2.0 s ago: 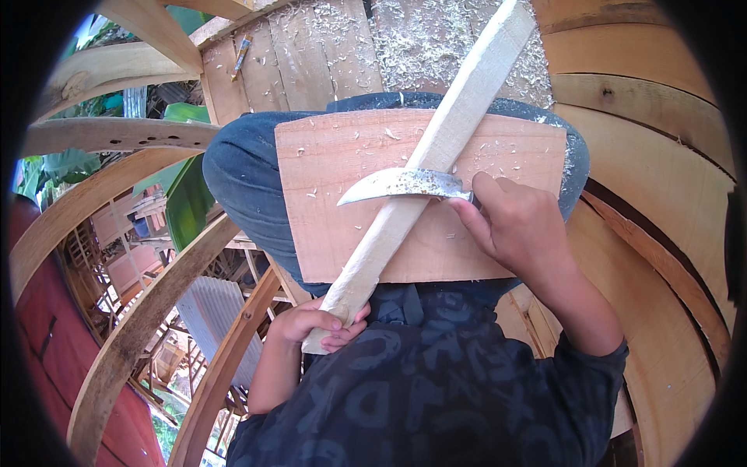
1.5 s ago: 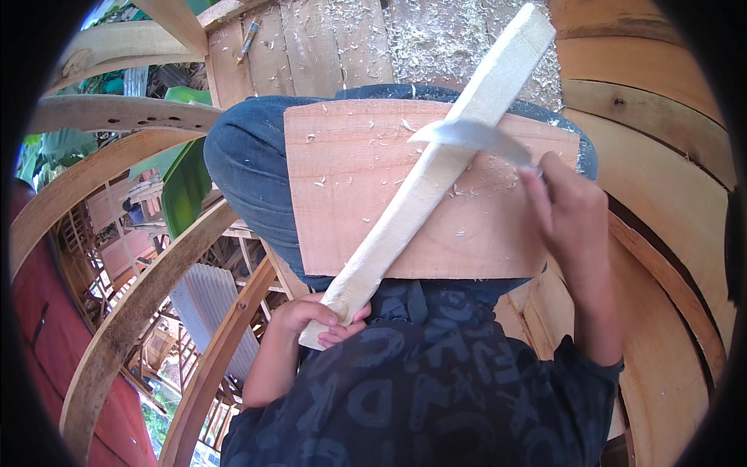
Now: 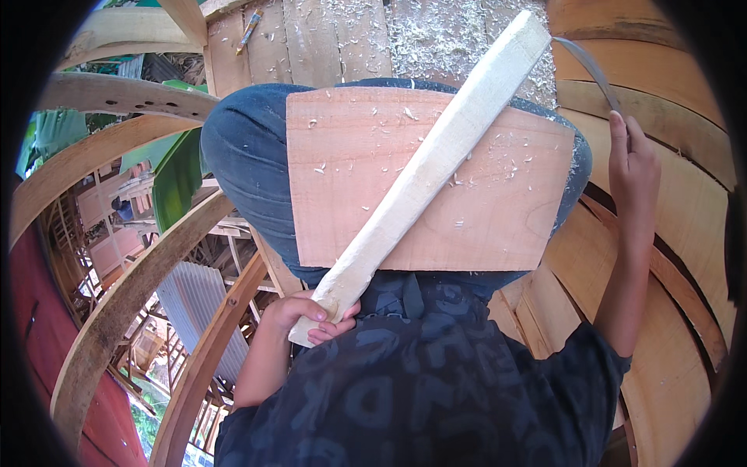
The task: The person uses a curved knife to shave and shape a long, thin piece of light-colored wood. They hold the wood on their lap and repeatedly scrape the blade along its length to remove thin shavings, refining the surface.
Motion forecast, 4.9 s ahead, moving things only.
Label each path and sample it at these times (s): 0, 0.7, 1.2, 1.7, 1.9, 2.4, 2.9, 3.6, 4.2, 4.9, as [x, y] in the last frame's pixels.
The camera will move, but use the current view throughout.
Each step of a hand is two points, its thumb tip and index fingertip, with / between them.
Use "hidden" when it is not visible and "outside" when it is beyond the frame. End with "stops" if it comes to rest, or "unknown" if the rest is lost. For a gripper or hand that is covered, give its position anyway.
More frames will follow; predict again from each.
long pale wooden strip: [425, 175] [437, 157] [441, 166] [441, 166] [441, 166] [441, 166] [441, 166] [427, 177] [436, 182] [439, 190]
curved steel knife: [599, 76] [456, 124] [451, 151] [452, 159] [453, 162] [457, 162] [472, 153] [448, 200] [480, 193] [502, 181]
left hand: [316, 321]/[347, 318] [292, 305]/[281, 273] outside outside outside unknown
right hand: [610, 113]/[616, 142] [482, 156]/[496, 168] [468, 187]/[483, 188] [473, 194]/[486, 195] [474, 195]/[489, 196] [479, 196]/[490, 195] [503, 193]/[503, 198] [467, 225]/[493, 238] [500, 204]/[532, 219] [523, 187]/[559, 207]

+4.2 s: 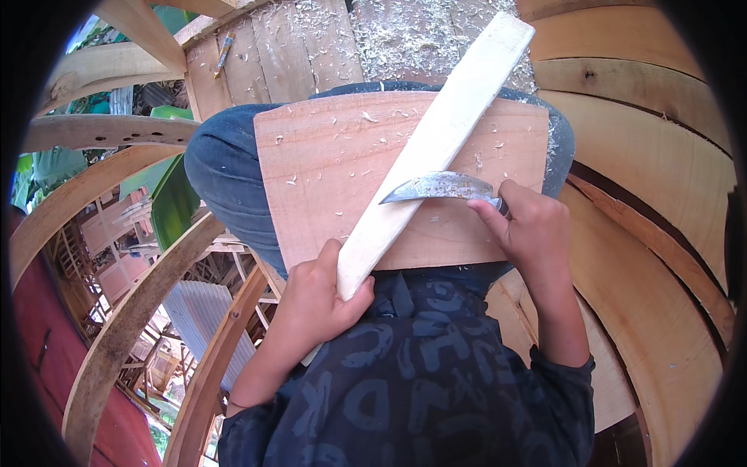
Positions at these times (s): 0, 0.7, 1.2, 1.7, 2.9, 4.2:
long pale wooden strip: [409, 181] [413, 188] [414, 188] [424, 190] [417, 203] [400, 210]
curved steel knife: [455, 186] [477, 172] [460, 195] [540, 133] [489, 174] [443, 197]
left hand: [367, 282]/[348, 255] [367, 289]/[353, 261] [364, 291]/[355, 263] [362, 297]/[358, 276] [358, 318]/[354, 289] [345, 326]/[353, 292]
right hand: [477, 195]/[513, 206] [499, 174]/[541, 190] [470, 210]/[520, 215] [544, 161]/[578, 182] [497, 183]/[546, 191] [451, 216]/[511, 217]

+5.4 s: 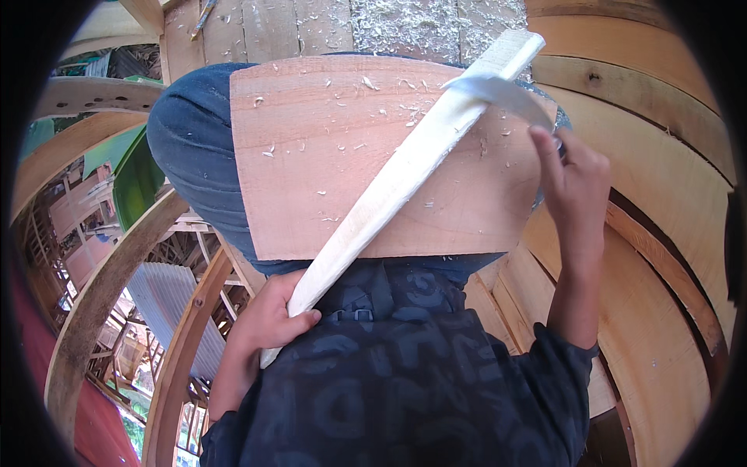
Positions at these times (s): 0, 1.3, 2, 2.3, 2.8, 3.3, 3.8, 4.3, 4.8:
long pale wooden strip: [394, 184] [370, 164] [379, 166] [376, 174] [379, 177] [385, 176] [385, 179] [385, 176] [378, 170]
curved steel knife: [517, 102] [445, 115] [508, 80] [464, 112] [428, 174] [445, 151] [462, 154] [569, 74] [472, 126]
left hand: [318, 316]/[322, 279] [310, 309]/[307, 267] [312, 310]/[308, 272] [315, 307]/[307, 276] [318, 300]/[303, 278] [318, 295]/[299, 278] [320, 297]/[301, 280] [321, 302]/[304, 283] [318, 293]/[298, 279]
right hand: [517, 129]/[549, 160] [459, 142]/[510, 166] [514, 108]/[547, 144] [475, 138]/[527, 160] [446, 188]/[500, 193] [464, 167]/[519, 184] [471, 173]/[525, 188] [575, 100]/[591, 143] [480, 147]/[535, 173]

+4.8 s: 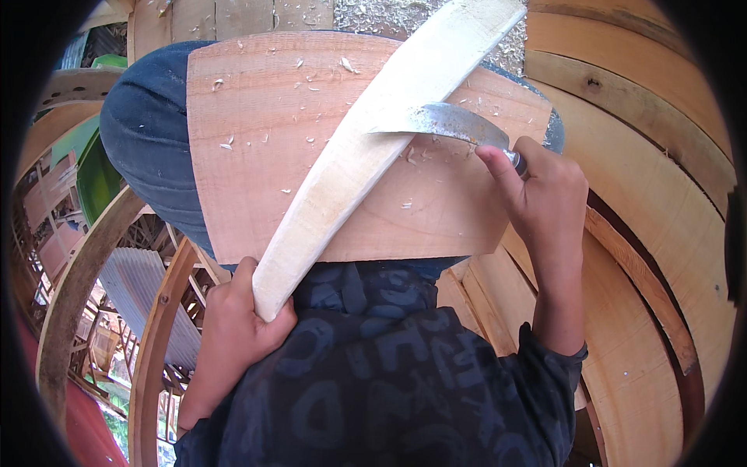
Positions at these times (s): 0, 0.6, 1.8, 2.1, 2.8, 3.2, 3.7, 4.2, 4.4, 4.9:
long pale wooden strip: [353, 163] [358, 171] [319, 156] [268, 111] [383, 111] [381, 109] [383, 123] [382, 112] [386, 120] [397, 120]
curved steel knife: [461, 124] [446, 131] [526, 49] [485, 68] [393, 116] [421, 109] [546, 82] [457, 87] [533, 63] [429, 108]
left hand: [287, 298]/[265, 283] [288, 301]/[265, 287] [257, 335]/[262, 295] [234, 290]/[259, 253] [337, 211]/[334, 223] [331, 200]/[329, 202] [328, 221]/[322, 229] [334, 218]/[323, 223] [332, 221]/[322, 228] [340, 220]/[330, 222]
right hand: [470, 149]/[525, 180] [456, 158]/[511, 176] [540, 87]/[527, 124] [500, 108]/[479, 140] [403, 148]/[433, 164] [432, 137]/[461, 156] [548, 102]/[548, 141] [466, 109]/[494, 135] [537, 80]/[539, 121] [442, 133]/[483, 153]

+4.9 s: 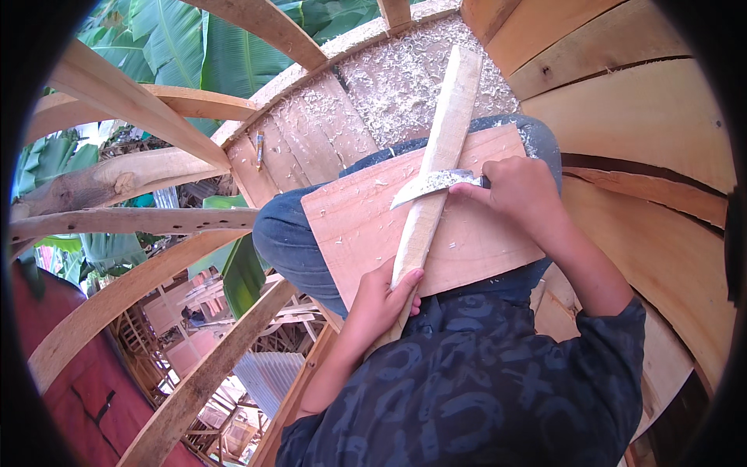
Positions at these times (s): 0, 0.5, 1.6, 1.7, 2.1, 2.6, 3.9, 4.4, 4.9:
long pale wooden strip: [431, 196] [430, 197] [426, 199] [427, 201] [429, 199] [429, 199] [418, 194] [400, 206] [397, 210]
curved steel knife: [444, 180] [458, 154] [449, 165] [455, 141] [453, 146] [481, 98] [501, 70] [460, 103] [452, 95]
left hand: [418, 270]/[417, 276] [420, 270]/[419, 274] [416, 278]/[416, 281] [416, 281]/[415, 283] [418, 280]/[415, 282] [415, 281]/[414, 283] [402, 284]/[396, 283] [378, 296]/[365, 291] [378, 298]/[370, 296]
right hand: [454, 191]/[498, 188] [464, 164]/[511, 163] [458, 178]/[507, 177] [464, 151]/[511, 157] [461, 157]/[508, 161] [486, 110]/[534, 134] [500, 82]/[528, 113] [471, 115]/[508, 139] [456, 106]/[498, 123]

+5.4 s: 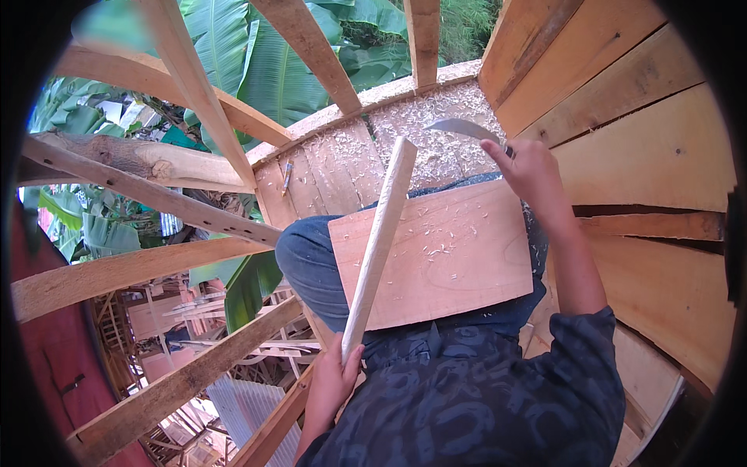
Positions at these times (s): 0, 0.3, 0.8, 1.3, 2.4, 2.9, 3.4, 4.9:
long pale wooden strip: [373, 259] [387, 226] [405, 245] [399, 266] [412, 257] [407, 256] [404, 256] [398, 242]
curved steel knife: [477, 132] [488, 155] [471, 198] [440, 251] [445, 236] [431, 252] [427, 253] [439, 226]
left hand: [360, 350]/[352, 347] [372, 313]/[358, 290] [382, 319]/[365, 278] [351, 341]/[345, 329] [359, 341]/[348, 318] [357, 340]/[347, 317] [355, 339]/[346, 320] [352, 334]/[346, 309]
right hand: [480, 142]/[512, 168] [481, 186]/[493, 197] [488, 233]/[484, 227] [463, 269]/[468, 256] [471, 255]/[474, 239] [459, 272]/[459, 252] [456, 273]/[456, 252] [464, 249]/[469, 232]

